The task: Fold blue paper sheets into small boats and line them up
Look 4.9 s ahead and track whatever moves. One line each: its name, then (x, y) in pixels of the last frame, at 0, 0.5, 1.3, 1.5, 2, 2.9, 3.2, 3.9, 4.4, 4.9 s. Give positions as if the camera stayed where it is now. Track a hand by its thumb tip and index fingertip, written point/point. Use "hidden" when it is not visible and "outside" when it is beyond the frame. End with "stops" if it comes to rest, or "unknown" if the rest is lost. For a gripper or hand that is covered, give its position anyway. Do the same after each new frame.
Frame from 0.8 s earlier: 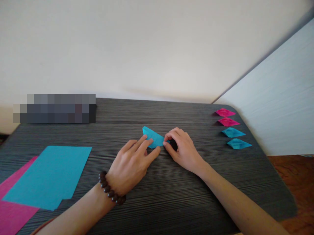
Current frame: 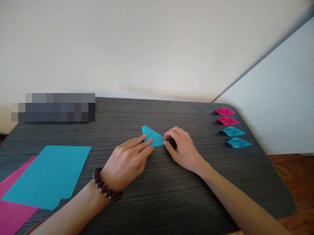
folded blue paper: (153, 137) (153, 137) (153, 143) (154, 144) (154, 145) (153, 147) stops
left hand: (146, 152)/(153, 151) (147, 153)/(152, 153) (146, 143)/(150, 133) (148, 145)/(152, 136) (149, 145)/(151, 138) (149, 144)/(150, 143) (144, 145)/(150, 143) (141, 156)/(149, 147) (143, 156)/(154, 144) (137, 160)/(144, 146)
right hand: (167, 142)/(165, 142) (168, 141)/(165, 141) (162, 144)/(160, 135) (162, 144)/(158, 136) (161, 145)/(158, 140) (159, 143)/(157, 142) (158, 144)/(156, 143) (163, 152)/(157, 145) (165, 151)/(156, 143) (170, 150)/(161, 143)

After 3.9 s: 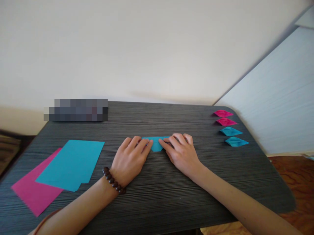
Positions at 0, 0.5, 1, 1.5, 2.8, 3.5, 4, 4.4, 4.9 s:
left hand: (146, 150)/(153, 143) (148, 151)/(157, 140) (142, 154)/(149, 142) (151, 136)/(149, 137) (151, 137)/(149, 137) (155, 139)/(155, 132) (157, 142)/(156, 131) (157, 142)/(151, 127) (155, 140)/(156, 132)
right hand: (165, 147)/(159, 142) (167, 147)/(159, 140) (171, 146)/(163, 140) (170, 146)/(162, 140) (174, 140)/(169, 134) (161, 137)/(160, 137) (163, 139)/(163, 139) (166, 140)/(165, 131) (166, 141)/(161, 142)

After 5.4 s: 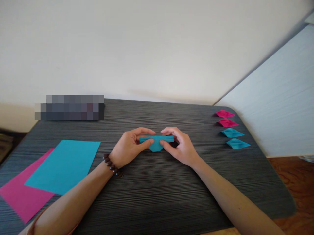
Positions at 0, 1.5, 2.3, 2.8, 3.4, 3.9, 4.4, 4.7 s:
folded blue paper: (156, 142) (159, 146) (155, 145) (156, 144) (157, 138) (156, 136) stops
left hand: (154, 141)/(155, 135) (149, 149)/(160, 145) (148, 143)/(154, 142) (150, 141)/(153, 140) (149, 137)/(150, 135) (147, 137)/(151, 137) (147, 141)/(151, 140) (145, 141)/(151, 139)
right hand: (163, 143)/(162, 134) (163, 144)/(164, 146) (170, 145)/(159, 140) (171, 145)/(160, 137) (167, 141)/(162, 136) (167, 140)/(162, 136) (165, 141)/(160, 139) (165, 142)/(161, 140)

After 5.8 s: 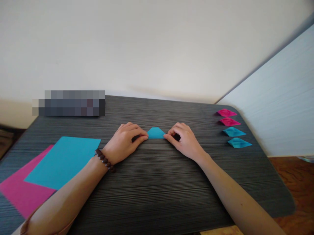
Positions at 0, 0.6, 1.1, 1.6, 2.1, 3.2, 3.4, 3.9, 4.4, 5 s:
left hand: (147, 137)/(147, 138) (146, 135)/(148, 133) (146, 135)/(148, 133) (146, 135)/(148, 133) (145, 135)/(149, 130) (145, 135)/(148, 131) (145, 135)/(148, 131) (144, 135)/(148, 131) (143, 134)/(148, 128) (151, 139)/(153, 123)
right hand: (165, 136)/(169, 138) (166, 131)/(168, 134) (164, 134)/(170, 136) (165, 134)/(168, 135) (166, 134)/(167, 133) (161, 136)/(162, 127) (165, 136)/(165, 127) (171, 136)/(168, 128) (168, 134)/(163, 127) (164, 140)/(163, 135)

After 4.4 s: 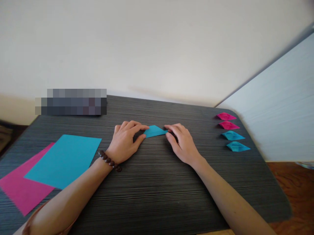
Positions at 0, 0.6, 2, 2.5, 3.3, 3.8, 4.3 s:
folded blue paper: (154, 132) (155, 136) (155, 138) (152, 140) (151, 136) (149, 138) (149, 139)
left hand: (144, 135)/(149, 129) (152, 140)/(154, 124) (154, 145)/(154, 147) (154, 145)/(153, 150) (153, 139)/(152, 136) (155, 141)/(152, 138) (157, 141)/(155, 138)
right hand: (169, 135)/(164, 128) (164, 142)/(164, 137) (167, 139)/(163, 138) (163, 142)/(160, 143) (163, 144)/(166, 136) (165, 141)/(163, 139) (164, 143)/(162, 140)

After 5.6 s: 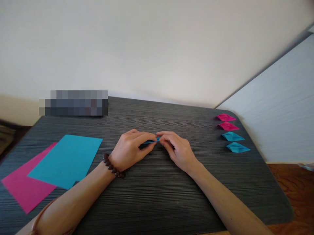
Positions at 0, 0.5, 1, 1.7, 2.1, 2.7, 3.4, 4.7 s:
folded blue paper: (150, 142) (148, 142) (148, 142) (147, 142) (147, 142) (147, 142) (144, 153) (140, 156)
left hand: (154, 144)/(157, 141) (156, 144)/(159, 139) (156, 144)/(158, 142) (156, 143)/(157, 139) (156, 143)/(156, 142) (158, 144)/(156, 143) (159, 143)/(158, 149) (157, 149)/(155, 155)
right hand: (163, 142)/(159, 143) (163, 143)/(162, 141) (163, 143)/(161, 144) (163, 146)/(159, 143) (162, 147)/(160, 143) (162, 147)/(161, 145) (162, 149)/(160, 146) (160, 156)/(159, 153)

